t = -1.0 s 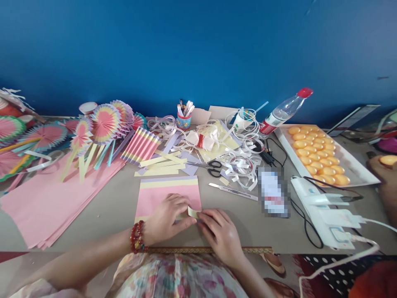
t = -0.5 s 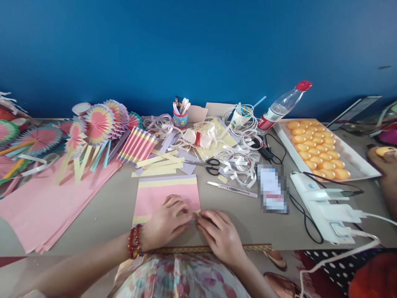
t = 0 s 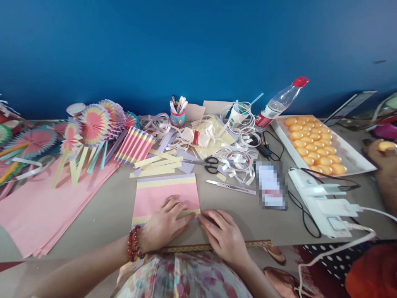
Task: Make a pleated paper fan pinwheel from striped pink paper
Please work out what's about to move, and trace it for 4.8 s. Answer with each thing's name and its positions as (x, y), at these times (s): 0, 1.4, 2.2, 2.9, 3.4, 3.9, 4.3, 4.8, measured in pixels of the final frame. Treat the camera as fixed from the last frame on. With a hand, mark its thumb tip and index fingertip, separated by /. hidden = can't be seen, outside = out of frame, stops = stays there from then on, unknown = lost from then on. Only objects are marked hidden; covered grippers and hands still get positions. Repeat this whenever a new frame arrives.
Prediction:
short yellow paper strip piece: (190, 213) (190, 214) (192, 214) (192, 214) (187, 216) (181, 216) (185, 214) (210, 210)
left hand: (186, 222)/(196, 214) (187, 227)/(196, 213) (187, 226)/(195, 212) (186, 223)/(193, 214) (171, 210)/(182, 207) (168, 219)/(176, 215) (169, 220)/(183, 212) (170, 215)/(181, 209)
right hand: (207, 225)/(198, 216) (212, 220)/(198, 209) (212, 225)/(197, 208) (205, 225)/(197, 210) (200, 222)/(199, 203) (185, 218)/(182, 213) (181, 221)/(183, 211) (210, 206)/(205, 198)

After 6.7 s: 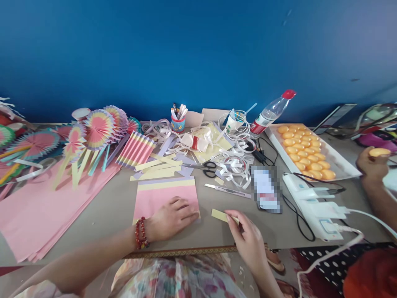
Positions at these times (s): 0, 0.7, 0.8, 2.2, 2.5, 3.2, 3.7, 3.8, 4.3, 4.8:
pink paper sheet with yellow and purple stripes: (166, 199) (166, 199) (166, 199) (172, 202) (173, 195) (173, 195) (173, 196) (172, 196) (172, 196) (174, 193)
short yellow paper strip piece: (223, 217) (191, 170) stops
left hand: (189, 220)/(199, 215) (162, 217)/(168, 210) (147, 214)/(155, 202) (158, 208)/(164, 189) (158, 216)/(161, 201) (162, 225)/(162, 228) (152, 214)/(153, 215) (133, 183)/(137, 181) (145, 168)/(148, 160) (159, 225)/(157, 227)
right hand: (231, 218)/(227, 215) (206, 164)/(203, 152) (206, 176)/(196, 168) (192, 245)/(181, 240) (187, 228)/(179, 224) (192, 223)/(189, 226) stops

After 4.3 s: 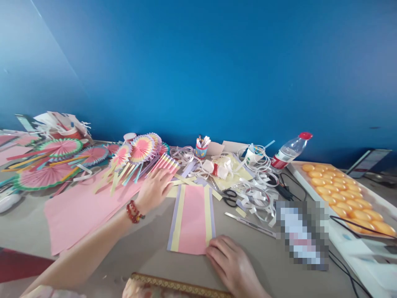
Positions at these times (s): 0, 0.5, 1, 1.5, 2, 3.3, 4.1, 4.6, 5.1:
left hand: (172, 183)/(174, 177) (177, 246)/(175, 249) (175, 234)/(173, 241) (174, 232)/(171, 237) (173, 231)/(171, 237) (174, 232)/(170, 238) (174, 233)/(170, 238) (174, 232)/(170, 238) (171, 232)/(171, 229)
right hand: (211, 251)/(207, 255) (211, 249)/(209, 254) (213, 240)/(213, 247) (212, 240)/(216, 245) (212, 237)/(216, 243) (213, 240)/(216, 247) (213, 241)/(216, 246) (213, 241)/(215, 247) (213, 240)/(211, 243)

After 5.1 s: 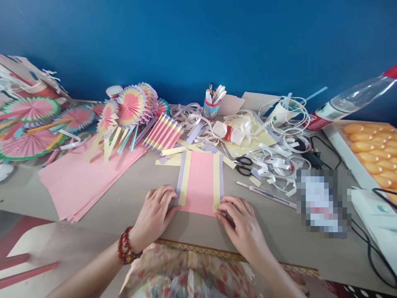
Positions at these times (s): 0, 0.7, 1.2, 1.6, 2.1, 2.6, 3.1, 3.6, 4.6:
pink paper sheet with yellow and purple stripes: (200, 182) (201, 182) (200, 181) (200, 182) (201, 183) (199, 182) (197, 185) (191, 204) (201, 184)
left hand: (177, 203)/(176, 200) (174, 212)/(200, 211) (166, 223)/(180, 206) (192, 263)/(202, 212) (192, 266)/(203, 213) (168, 233)/(172, 200) (169, 225)/(175, 223) (160, 223)/(172, 211) (183, 209)/(182, 210)
right hand: (222, 211)/(221, 213) (217, 215)/(202, 211) (220, 214)/(205, 212) (216, 220)/(203, 211) (241, 232)/(236, 209) (218, 220)/(209, 213) (206, 214)/(210, 222) (225, 235)/(219, 228) (221, 214)/(218, 216)

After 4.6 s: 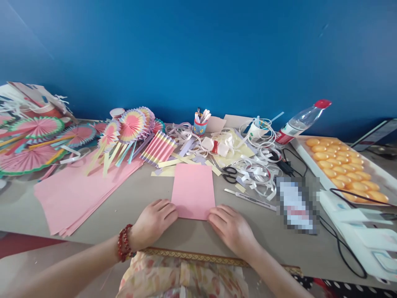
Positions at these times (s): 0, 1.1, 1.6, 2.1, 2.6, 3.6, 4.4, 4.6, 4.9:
left hand: (176, 216)/(175, 217) (177, 207)/(174, 211) (177, 206)/(173, 212) (176, 205)/(171, 211) (176, 205)/(171, 212) (180, 225)/(195, 216) (166, 244)/(180, 214) (165, 240)/(178, 212) (160, 220)/(169, 208)
right hand: (211, 219)/(209, 222) (208, 209)/(212, 214) (208, 210)/(212, 213) (210, 211)/(212, 213) (210, 211)/(213, 213) (208, 222)/(199, 217) (214, 235)/(204, 219) (212, 222)/(203, 216) (210, 215)/(205, 216)

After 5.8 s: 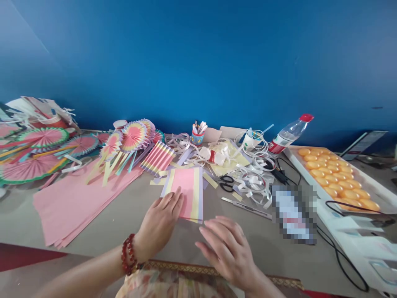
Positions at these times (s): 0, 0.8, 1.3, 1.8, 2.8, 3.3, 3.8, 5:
pink paper sheet with yellow and purple stripes: (184, 193) (189, 200) stops
left hand: (170, 213)/(185, 195) (173, 221)/(174, 224) (172, 214)/(170, 219) (171, 212)/(170, 218) (172, 215)/(169, 221) (172, 214)/(169, 221) (171, 215)/(169, 221) (164, 243)/(175, 216)
right hand: (203, 239)/(199, 229) (208, 227)/(206, 229) (205, 217)/(207, 221) (206, 215)/(208, 220) (206, 215)/(208, 221) (205, 216)/(209, 221) (205, 217)/(207, 223) (210, 225)/(206, 222)

